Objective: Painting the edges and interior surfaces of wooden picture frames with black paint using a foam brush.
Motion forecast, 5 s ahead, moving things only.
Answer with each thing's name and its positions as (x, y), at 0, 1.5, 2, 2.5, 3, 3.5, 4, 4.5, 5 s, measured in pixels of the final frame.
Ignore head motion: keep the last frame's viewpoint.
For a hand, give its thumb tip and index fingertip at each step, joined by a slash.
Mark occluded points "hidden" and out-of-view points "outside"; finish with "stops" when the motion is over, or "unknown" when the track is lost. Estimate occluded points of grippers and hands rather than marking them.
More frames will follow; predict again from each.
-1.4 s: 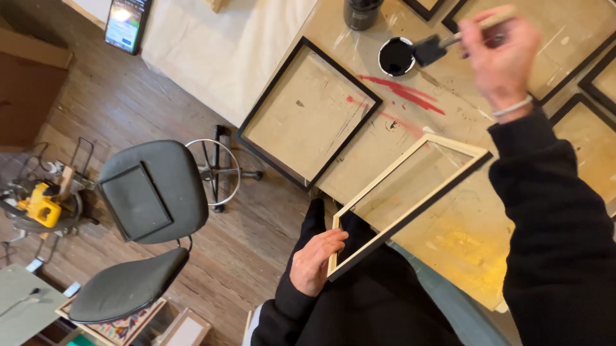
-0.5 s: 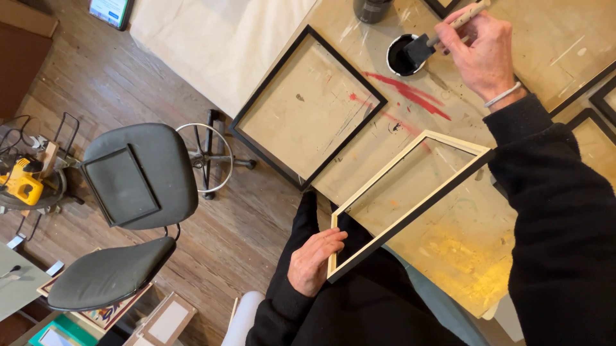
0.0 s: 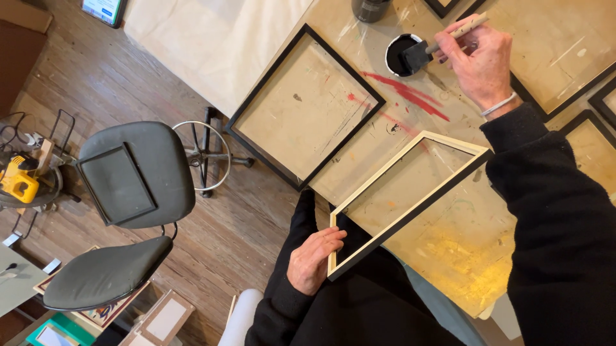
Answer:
partly painted wooden picture frame: (402, 200) (389, 172) (379, 178) (380, 185) (381, 184) (385, 184) (391, 187) (388, 186) (387, 185)
foam brush with wooden handle: (441, 43) (454, 206) (377, 203) (365, 200) (363, 199) (415, 164) (412, 186) (413, 173) (408, 177)
left hand: (332, 249)/(339, 240) (316, 229)/(331, 221) (324, 229)/(335, 218) (326, 228)/(336, 222) (325, 228)/(334, 221) (328, 230)/(336, 223) stops
right hand: (441, 36)/(446, 38) (457, 203)/(459, 200) (367, 203)/(371, 199) (357, 204)/(363, 198) (355, 199)/(363, 198) (414, 164)/(418, 162) (408, 185)/(411, 180) (406, 175)/(410, 170) (404, 177)/(407, 173)

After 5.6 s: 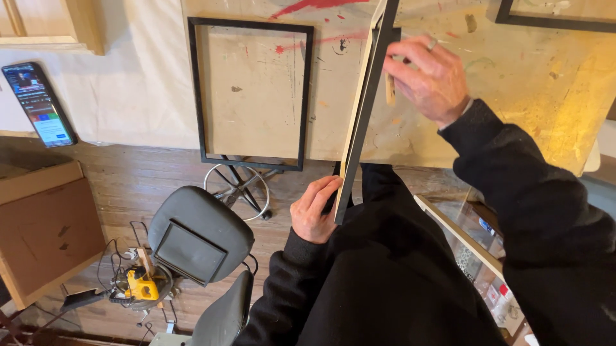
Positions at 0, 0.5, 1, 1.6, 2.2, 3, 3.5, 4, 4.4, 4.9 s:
partly painted wooden picture frame: (368, 104) (368, 105) (365, 91) (415, 105) (447, 92) (454, 87) (448, 87) (441, 87) stops
foam brush with wooden handle: (390, 65) (386, 63) (419, 135) (459, 97) (416, 106) (428, 90) (423, 87) (421, 70) (417, 71) (405, 111)
left hand: (341, 194)/(338, 179) (339, 194)/(338, 180) (343, 186)/(339, 176) (397, 142)/(404, 102) (431, 128)/(433, 98) (438, 126)/(435, 98) (431, 128)/(431, 101) (423, 129)/(423, 102) stops
right hand: (387, 70)/(386, 64) (387, 71)/(379, 61) (408, 144)/(408, 133) (455, 97)/(462, 85) (404, 116)/(407, 105) (413, 92)/(413, 82) (425, 100)/(420, 88) (425, 82)/(417, 72) (420, 86)/(414, 74) (416, 116)/(401, 107)

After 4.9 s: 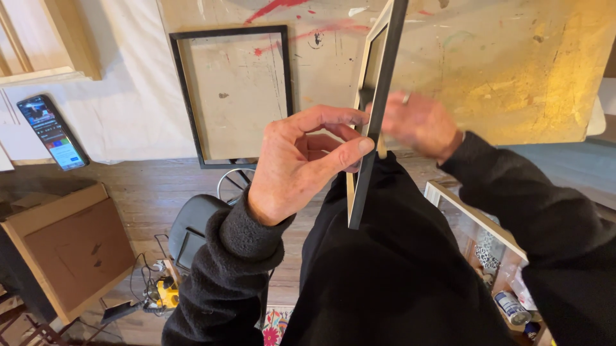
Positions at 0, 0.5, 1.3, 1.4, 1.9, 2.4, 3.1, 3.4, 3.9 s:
partly painted wooden picture frame: (374, 108) (371, 109) (368, 111) (370, 110) (369, 110) (369, 113) (369, 109) (362, 112) (358, 114)
foam brush with wooden handle: (375, 121) (373, 156) (389, 127) (389, 128) (384, 129) (511, 36) (452, 24) (446, 27) hidden
left hand: (362, 145)/(365, 119) (361, 145)/(362, 117) (358, 146)/(359, 119) (359, 146)/(361, 120) (358, 148)/(361, 122) (357, 150)/(359, 126) (359, 150)/(353, 128) (337, 187)/(337, 174) (340, 185)/(340, 175)
right hand: (388, 125)/(369, 118) (384, 153)/(366, 150) (380, 136)/(381, 124) (382, 141)/(383, 129) (379, 141)/(378, 129) (495, 39)/(508, 23) (407, 47)/(438, 33) (394, 47)/(432, 28) unknown

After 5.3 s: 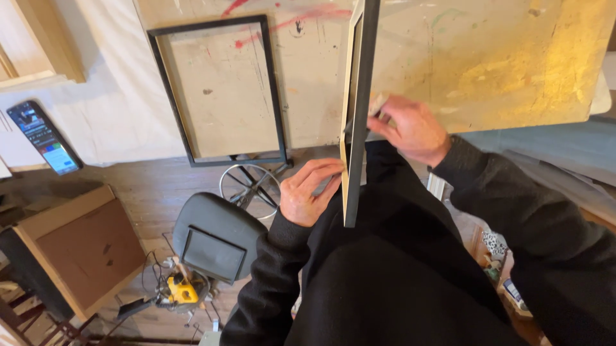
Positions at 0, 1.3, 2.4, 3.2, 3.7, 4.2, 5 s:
partly painted wooden picture frame: (357, 106) (367, 84) (360, 84) stops
foam brush with wooden handle: (372, 111) (415, 89) (377, 107) (392, 64) (395, 47) (405, 3) (383, 40)
left hand: (340, 177)/(339, 167) (359, 95)/(361, 75) (356, 93)/(356, 76) (357, 99)/(358, 81) (358, 104)/(359, 86) (359, 107)/(358, 90) (354, 107)/(354, 93)
right hand: (370, 116)/(371, 108) (405, 107)/(404, 103) (370, 123)/(372, 112) (381, 81)/(384, 75) (387, 56)/(393, 51) (391, 22)/(399, 24) (388, 44)/(384, 37)

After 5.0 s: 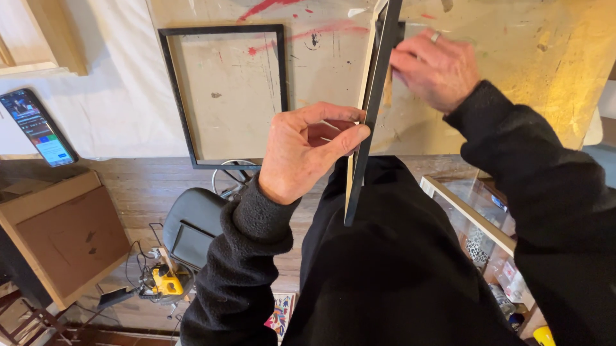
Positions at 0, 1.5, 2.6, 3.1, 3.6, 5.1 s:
partly painted wooden picture frame: (371, 108) (371, 108) (367, 108) (369, 101) (371, 94) (413, 86)
foam brush with wooden handle: (391, 63) (395, 73) (538, 40) hidden hidden (403, 104)
left hand: (360, 133)/(361, 119) (360, 133)/(360, 118) (359, 130)/(357, 115) (328, 158)/(328, 145) (343, 188)/(344, 178) (402, 123)/(399, 88)
right hand: (395, 68)/(393, 61) (398, 85)/(390, 77) (493, 39)/(501, 6) unknown

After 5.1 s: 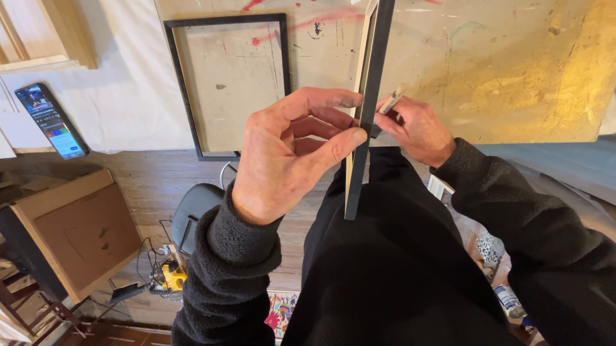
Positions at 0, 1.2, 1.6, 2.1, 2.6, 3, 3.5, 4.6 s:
partly painted wooden picture frame: (367, 101) (363, 104) (363, 107) (364, 106) (364, 107) (362, 107) (362, 108) (362, 115)
foam brush with wooden handle: (384, 110) (399, 37) (386, 73) (383, 60) (385, 65) (381, 84) (382, 104) (381, 90)
left hand: (356, 137)/(354, 103) (353, 143)/(351, 107) (352, 148)/(350, 113) (353, 151)/(353, 116) (353, 150)/(353, 116) (351, 150)/(351, 116) (352, 152)/(352, 117) (352, 156)/(350, 120)
right hand: (376, 117)/(377, 110) (391, 51)/(391, 45) (393, 88)/(389, 80) (386, 81)/(376, 65) (390, 80)/(376, 65) (388, 90)/(376, 76) (395, 109)/(376, 101) (391, 100)/(373, 87)

